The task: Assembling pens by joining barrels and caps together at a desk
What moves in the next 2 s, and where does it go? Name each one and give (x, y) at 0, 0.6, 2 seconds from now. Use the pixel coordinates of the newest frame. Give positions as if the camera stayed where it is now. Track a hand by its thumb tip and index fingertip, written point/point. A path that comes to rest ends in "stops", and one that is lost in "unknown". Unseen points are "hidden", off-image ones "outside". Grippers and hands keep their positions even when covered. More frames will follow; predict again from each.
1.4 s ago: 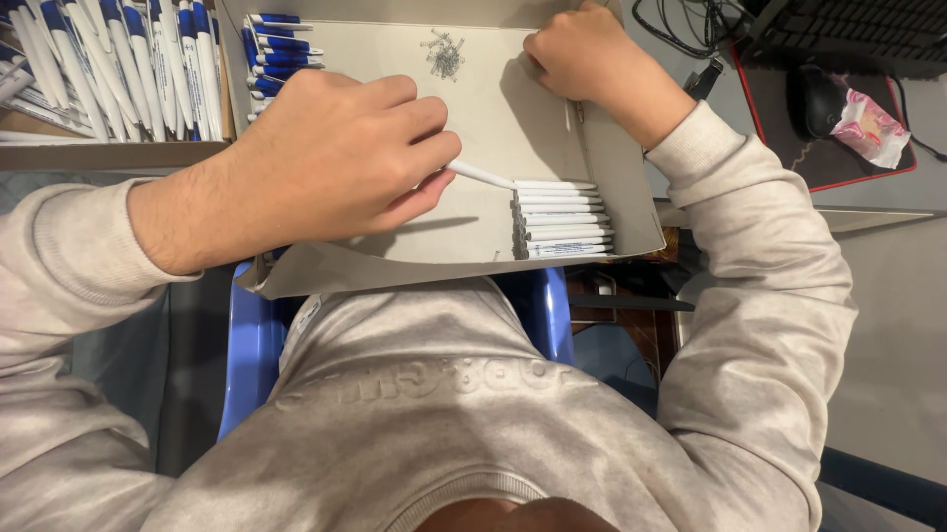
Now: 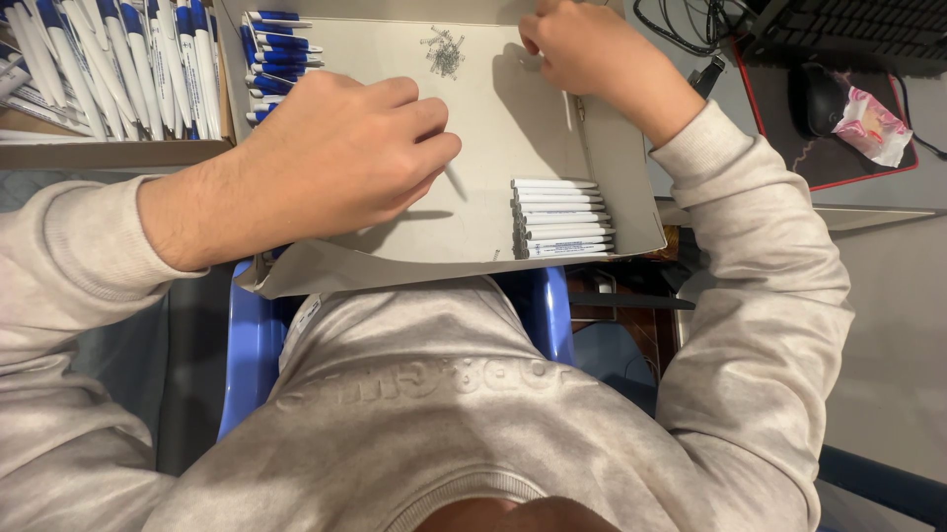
left hand: (426, 147)/(396, 157) (418, 152)/(417, 166) (458, 192)/(431, 179)
right hand: (552, 54)/(543, 50) (509, 93)/(502, 93) (467, 180)/(462, 178)

